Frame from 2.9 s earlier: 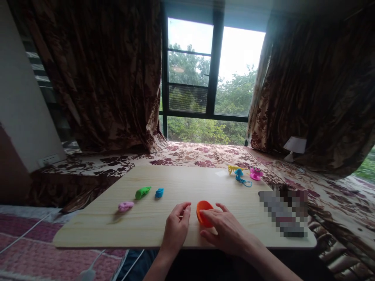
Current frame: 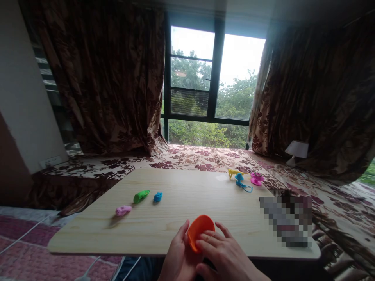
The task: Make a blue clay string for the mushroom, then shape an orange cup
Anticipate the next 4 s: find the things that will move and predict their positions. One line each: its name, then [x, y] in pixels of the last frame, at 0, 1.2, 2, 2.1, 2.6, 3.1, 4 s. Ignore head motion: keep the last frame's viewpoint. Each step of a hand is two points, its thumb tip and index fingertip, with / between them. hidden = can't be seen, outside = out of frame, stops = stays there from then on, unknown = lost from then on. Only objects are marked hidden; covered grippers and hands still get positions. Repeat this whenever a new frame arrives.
orange clay cup: [201, 233] [207, 220] [194, 231] [193, 237] [195, 238] [191, 243] [206, 239]
left hand: [195, 221]/[205, 220] [180, 220]/[184, 216] [190, 220]/[199, 218] [192, 221]/[204, 220] [194, 222]/[207, 220] [187, 222]/[198, 213] [196, 229]/[203, 217]
right hand: [199, 268]/[194, 249] [210, 240]/[205, 229] [200, 249]/[194, 248] [193, 267]/[188, 252] [196, 262]/[187, 254] outside/[182, 245] [215, 233]/[203, 224]

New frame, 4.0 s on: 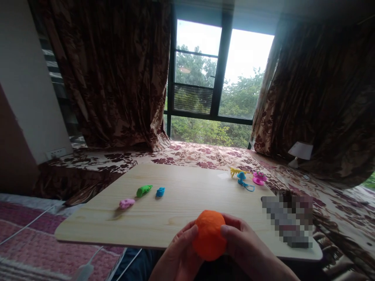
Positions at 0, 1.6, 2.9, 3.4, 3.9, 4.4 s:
orange clay cup: [210, 235] [199, 241] [196, 248] [202, 248] [198, 251] [197, 248]
left hand: [199, 225]/[206, 213] [195, 224]/[203, 217] [192, 226]/[197, 220] [197, 226]/[210, 224] [194, 224]/[203, 219] [194, 223]/[202, 218]
right hand: [219, 230]/[207, 220] outside/[193, 263] unknown

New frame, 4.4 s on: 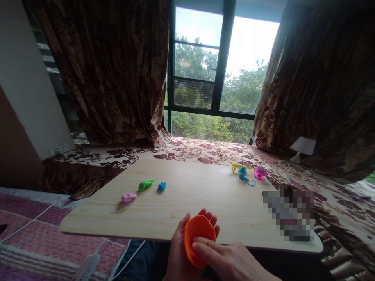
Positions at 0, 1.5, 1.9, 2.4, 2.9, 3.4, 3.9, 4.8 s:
orange clay cup: [199, 240] [198, 237] [199, 235] [203, 240] [197, 236] [201, 233] [201, 235] [210, 228]
left hand: [195, 216]/[204, 211] [192, 217]/[200, 213] [193, 216]/[200, 212] [197, 218]/[211, 217] [193, 216]/[200, 213] [196, 215]/[204, 212] [198, 221]/[206, 218] [204, 212]/[216, 212]
right hand: outside/[193, 255] [203, 278]/[195, 261] [205, 268]/[193, 251] [225, 249]/[212, 258] [203, 273]/[195, 260] [207, 259]/[192, 246] [208, 262]/[193, 245] [217, 222]/[208, 209]

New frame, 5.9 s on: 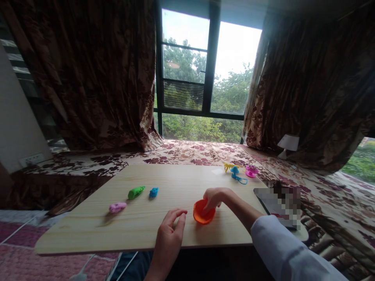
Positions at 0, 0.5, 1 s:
left hand: [186, 215]/[188, 210] [192, 221]/[195, 207] [193, 222]/[195, 205]

